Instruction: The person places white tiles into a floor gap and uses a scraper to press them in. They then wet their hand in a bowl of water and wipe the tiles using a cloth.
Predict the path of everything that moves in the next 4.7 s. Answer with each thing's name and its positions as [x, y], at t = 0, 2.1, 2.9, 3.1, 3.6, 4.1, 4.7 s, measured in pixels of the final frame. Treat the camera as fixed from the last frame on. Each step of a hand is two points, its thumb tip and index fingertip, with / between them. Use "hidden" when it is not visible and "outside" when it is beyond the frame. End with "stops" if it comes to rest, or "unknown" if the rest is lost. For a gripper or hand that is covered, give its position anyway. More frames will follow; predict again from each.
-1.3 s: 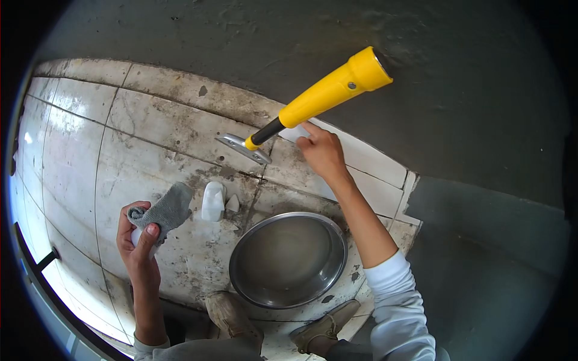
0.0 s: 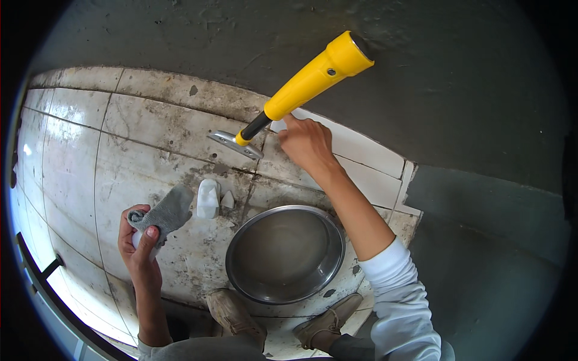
right hand: [285, 135]/[283, 108] [300, 140]/[297, 113] [307, 139]/[299, 114] [304, 138]/[295, 112] [308, 134]/[300, 111] [296, 132]/[289, 109] [306, 138]/[299, 116]

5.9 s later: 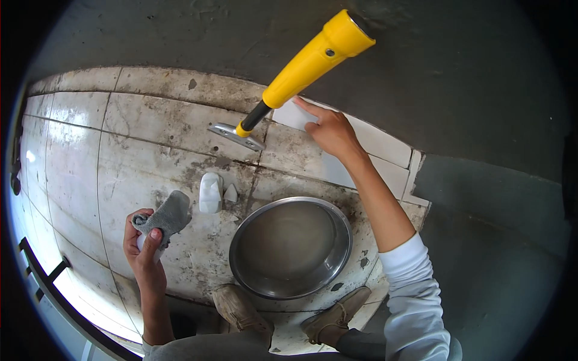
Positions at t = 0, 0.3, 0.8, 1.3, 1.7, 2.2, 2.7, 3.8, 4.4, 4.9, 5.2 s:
grey cloth with white sponge block: [164, 221] [172, 217] [168, 220] [177, 217] [177, 216] [168, 216] [164, 218] [165, 218] [171, 214] [164, 217] [164, 218]
right hand: [308, 128]/[295, 105] [311, 128]/[297, 106] [313, 126]/[298, 105] [307, 127]/[293, 104] [311, 133]/[292, 112] [321, 134]/[292, 128] [319, 135]/[287, 125] [325, 134]/[293, 126] [309, 130]/[277, 122] [308, 133]/[281, 117] [296, 133]/[276, 111]

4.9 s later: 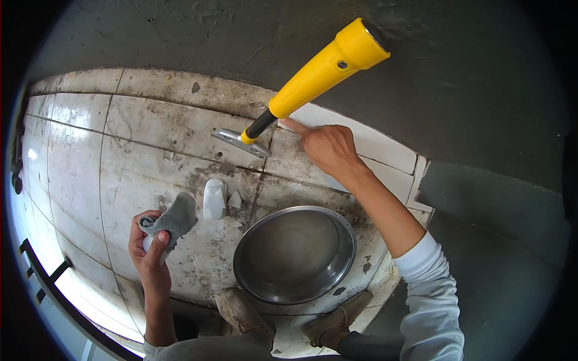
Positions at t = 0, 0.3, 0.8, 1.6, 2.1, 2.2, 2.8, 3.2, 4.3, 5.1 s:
grey cloth with white sponge block: [170, 223] [170, 223] [172, 223] [166, 224] [178, 221] [173, 223] [178, 224] [178, 222] [170, 229] [166, 245]
left hand: [163, 233]/[156, 214] [161, 234]/[154, 214] [162, 235]/[155, 215] [158, 235]/[152, 215] [166, 236]/[159, 214] [164, 236]/[155, 214] [166, 236]/[159, 215] [167, 235]/[160, 214] [166, 239]/[157, 218] [162, 261]/[151, 235]
right hand: [316, 138]/[289, 121] [304, 139]/[285, 115] [307, 134]/[290, 112] [329, 129]/[313, 110] [326, 127]/[310, 110] [336, 129]/[320, 112] [334, 134]/[319, 118] [331, 141]/[307, 134] [338, 140]/[316, 128] [336, 137]/[318, 122]

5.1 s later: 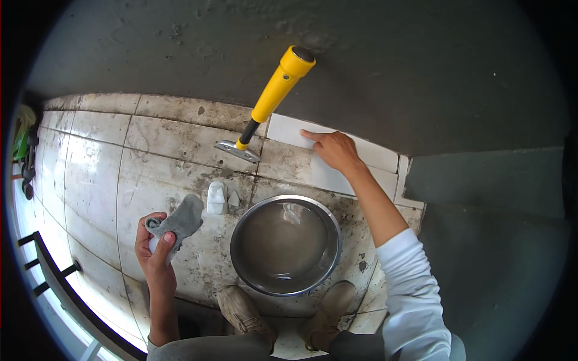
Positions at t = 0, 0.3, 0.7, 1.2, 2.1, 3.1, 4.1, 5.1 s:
grey cloth with white sponge block: [175, 225] [181, 227] [184, 210] [174, 202] [163, 196] [182, 219] [200, 210] [188, 213]
left hand: [170, 235]/[163, 218] [178, 240]/[167, 223] [185, 220]/[170, 200] [177, 213]/[165, 196] [165, 206]/[154, 186] [179, 231]/[167, 207] [193, 223]/[183, 198] [184, 225]/[174, 201]
right hand: [319, 146]/[303, 135] [330, 147]/[302, 138] [320, 143]/[302, 138] [331, 151]/[307, 134] [311, 143]/[295, 126] [322, 150]/[308, 128] [318, 144]/[303, 127] [329, 149]/[308, 138]

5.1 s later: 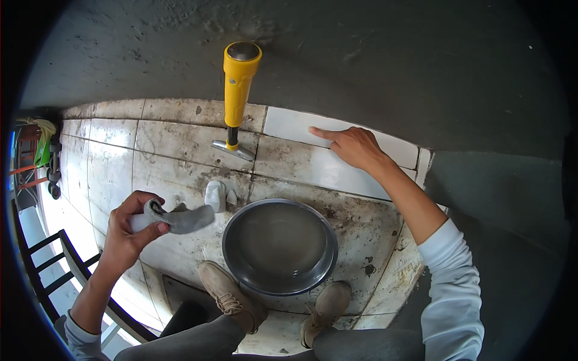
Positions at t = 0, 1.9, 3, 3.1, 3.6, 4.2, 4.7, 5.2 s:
grey cloth with white sponge block: [172, 218] [179, 228] [169, 188] [172, 188] [161, 188] [160, 189] [156, 190] [155, 191]
left hand: [167, 229]/[160, 207] [171, 239]/[169, 217] [159, 194]/[164, 179] [161, 193]/[166, 180] [151, 193]/[154, 179] [144, 197]/[149, 181] stops
right hand: [334, 141]/[310, 130] [322, 134]/[318, 131] [291, 242]/[278, 231] [291, 242]/[279, 232] [286, 244]/[278, 236] [280, 245]/[267, 233] [287, 241]/[273, 228] [279, 241]/[263, 229]

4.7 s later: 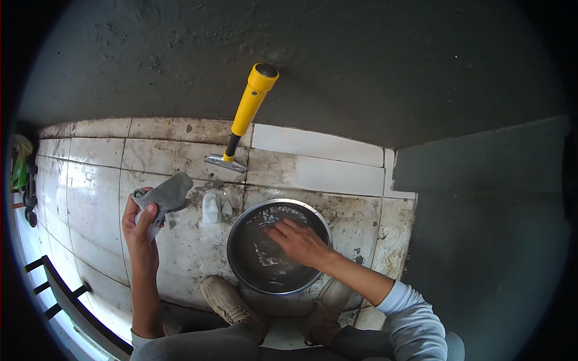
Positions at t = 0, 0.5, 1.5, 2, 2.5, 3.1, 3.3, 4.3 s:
grey cloth with white sponge block: [163, 199] [162, 199] [163, 200] [176, 204] [217, 210] [185, 202] [138, 192] [146, 185]
left hand: [153, 205]/[152, 192] [153, 205]/[154, 192] [157, 204]/[156, 194] [172, 208]/[170, 196] [201, 209]/[211, 208] [158, 201]/[183, 196] [116, 196]/[134, 187] [123, 192]/[137, 184]
right hand: [284, 243]/[270, 232] [278, 242]/[263, 232] [232, 193]/[229, 197] [215, 188]/[215, 188] [235, 199]/[242, 189] [216, 241]/[206, 220] [269, 197]/[274, 194] [285, 256]/[272, 249]

